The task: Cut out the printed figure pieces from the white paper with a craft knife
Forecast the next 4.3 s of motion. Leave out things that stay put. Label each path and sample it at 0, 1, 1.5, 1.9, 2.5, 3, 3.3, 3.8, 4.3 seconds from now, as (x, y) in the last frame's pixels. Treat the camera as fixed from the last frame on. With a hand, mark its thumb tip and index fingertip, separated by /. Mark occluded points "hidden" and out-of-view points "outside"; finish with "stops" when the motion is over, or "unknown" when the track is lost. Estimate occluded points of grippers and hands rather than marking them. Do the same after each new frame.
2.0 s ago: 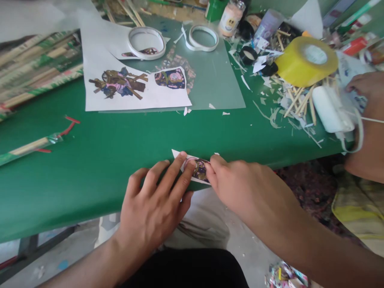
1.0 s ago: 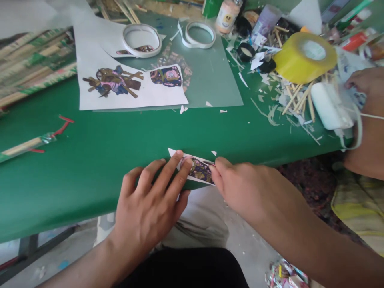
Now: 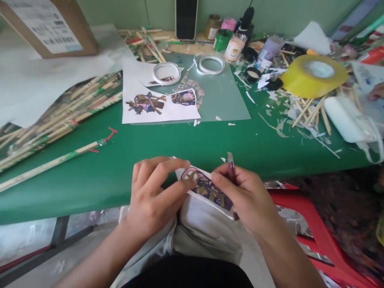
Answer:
craft knife: (232, 174) (218, 133) (255, 159) (270, 211) (218, 236) (249, 231) (275, 189) (237, 150) (197, 92)
rounded purple printed figure cutout: (208, 190) (173, 214) (171, 177) (177, 195) (187, 205) (226, 197) (241, 168) (218, 142) (181, 93)
thin white paper trimming: (179, 171) (189, 144) (223, 157) hidden hidden hidden hidden hidden hidden
white paper sheet with printed figures: (155, 102) (155, 102) (155, 102) (155, 102) (155, 102) (155, 102) (150, 93) (142, 90) (120, 70)
translucent plastic sheet: (220, 96) (220, 96) (220, 96) (220, 96) (220, 96) (220, 96) (220, 96) (223, 84) (217, 47)
left hand: (184, 181)/(192, 184) (160, 183)/(162, 191) (148, 167)/(166, 166) (157, 180)/(175, 185) (196, 216)/(182, 157) (184, 131)/(183, 117) (180, 122)/(183, 108) (184, 118)/(184, 104) (170, 89)/(164, 80)
right hand: (209, 172)/(212, 184) (201, 143)/(208, 154) (229, 162)/(233, 170) (249, 211)/(248, 210) (193, 241)/(190, 244) (227, 233)/(213, 234) (250, 187)/(232, 177) (225, 155)/(223, 144) (189, 96)/(195, 92)

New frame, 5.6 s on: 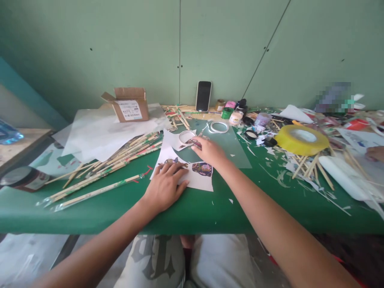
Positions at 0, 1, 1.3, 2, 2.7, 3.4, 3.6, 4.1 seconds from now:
craft knife: (197, 144) (200, 143) (211, 143) (235, 124) (188, 144) (209, 134) (208, 135) (186, 149)
white paper sheet with printed figures: (185, 168) (186, 171) (188, 170) (186, 147) stops
white tape roll: (187, 138) (218, 137) stops
white paper piece with narrow printed figure: (182, 146) (188, 148) (200, 149) (213, 118) (180, 125) (180, 128) (179, 133) (171, 126)
left hand: (186, 180)/(188, 172) (181, 160)/(180, 146) (183, 159)/(179, 144) (198, 130)/(195, 131) (181, 132)/(185, 139) (188, 138)/(189, 144) (191, 143)/(192, 149) (182, 132)/(187, 138)
right hand: (192, 149)/(195, 143) (194, 148)/(198, 146) (204, 147)/(207, 148) (218, 124)/(217, 127) (187, 146)/(187, 149) (199, 132)/(200, 141) (199, 133)/(201, 142) (187, 146)/(187, 149)

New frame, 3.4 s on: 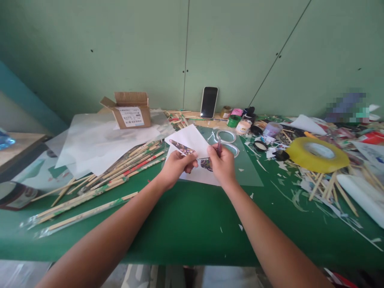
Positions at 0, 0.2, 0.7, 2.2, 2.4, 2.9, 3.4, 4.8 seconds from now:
craft knife: (219, 149) (219, 150) (192, 164) (200, 158) (198, 156) (199, 157) (199, 156) (207, 151)
white paper piece with narrow printed figure: (188, 143) (187, 149) (177, 139) (183, 141) (183, 144) (185, 143) (184, 142) (190, 173)
left hand: (195, 152)/(196, 158) (198, 157)/(198, 163) (188, 145)/(193, 151) (190, 146)/(193, 156) (192, 149)/(196, 156) (193, 149)/(197, 157) (195, 149)/(199, 158) (195, 159)/(193, 163)
right hand: (208, 146)/(208, 155) (208, 148)/(210, 157) (194, 162)/(193, 163) (196, 160)/(198, 166) (197, 159)/(198, 165) (197, 160)/(197, 166) (198, 157)/(200, 163) (207, 148)/(202, 154)

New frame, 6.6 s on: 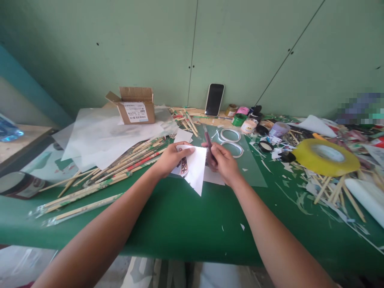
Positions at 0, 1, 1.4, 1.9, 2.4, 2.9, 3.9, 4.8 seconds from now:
craft knife: (208, 141) (206, 154) (197, 158) (205, 148) (203, 150) (204, 152) (199, 153) (205, 160)
white paper piece with narrow printed figure: (194, 166) (186, 169) (181, 166) (191, 168) (188, 167) (187, 166) (186, 168) (191, 165)
left hand: (194, 147)/(194, 152) (197, 145)/(190, 152) (192, 138)/(187, 148) (194, 145)/(191, 151) (195, 144)/(195, 153) (192, 141)/(193, 149) (194, 142)/(192, 151) (195, 143)/(191, 151)
right hand: (209, 146)/(202, 145) (202, 153)/(207, 167) (200, 157)/(207, 170) (201, 153)/(205, 160) (204, 149)/(207, 164) (200, 153)/(203, 164) (198, 158)/(200, 169) (196, 161)/(199, 171)

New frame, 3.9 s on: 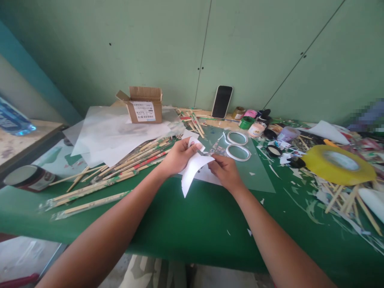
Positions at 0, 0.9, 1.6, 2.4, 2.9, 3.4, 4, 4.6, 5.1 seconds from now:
craft knife: (208, 154) (214, 162) (209, 158) (205, 162) (208, 169) (218, 151) (215, 154) (213, 156) (217, 144)
white paper piece with narrow printed figure: (194, 169) (199, 166) (192, 161) (190, 151) (193, 155) (202, 164) (199, 163) (199, 165) (199, 157)
left hand: (203, 143)/(200, 152) (203, 144)/(199, 152) (194, 136)/(194, 144) (194, 136)/(194, 143) (198, 142)/(196, 149) (201, 144)/(199, 151) (198, 139)/(199, 148) (201, 142)/(201, 149) (193, 135)/(192, 145)
right hand: (207, 160)/(207, 170) (204, 162)/(207, 172) (206, 158)/(212, 170) (203, 164)/(208, 173) (200, 173)/(205, 180) (216, 153)/(216, 164) (209, 156)/(210, 164) (205, 158)/(207, 167) (216, 149)/(212, 157)

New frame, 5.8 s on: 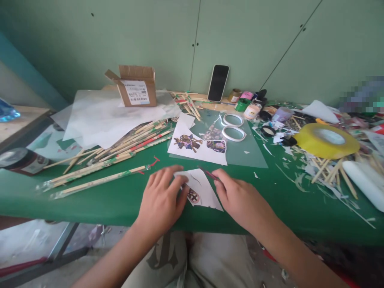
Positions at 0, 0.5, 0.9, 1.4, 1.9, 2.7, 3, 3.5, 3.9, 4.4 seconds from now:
craft knife: (211, 175) (212, 190) (208, 182) (193, 181) (235, 204) (203, 171) (206, 160) (214, 182) (207, 190) (234, 217)
white paper piece with narrow printed figure: (198, 190) (196, 188) (196, 189) (191, 187) (198, 189) (195, 190) (197, 193) (197, 192) (196, 194) (202, 195)
triangular white paper offcut: hidden hidden hidden hidden hidden (197, 174) (198, 161) (213, 164) stops
left hand: (187, 187)/(188, 182) (188, 202)/(191, 192) (188, 203)/(191, 193) (188, 202)/(189, 195) (189, 204)/(191, 194) (198, 214)/(201, 202) (198, 214)/(200, 201) stops
right hand: (216, 183)/(213, 185) (225, 197)/(227, 204) (224, 190)/(226, 197) (207, 187)/(206, 189) (246, 210)/(252, 219) (203, 179)/(205, 184) (205, 167)/(207, 171) (222, 189)/(224, 194) (215, 197)/(218, 205) (240, 219)/(245, 229)

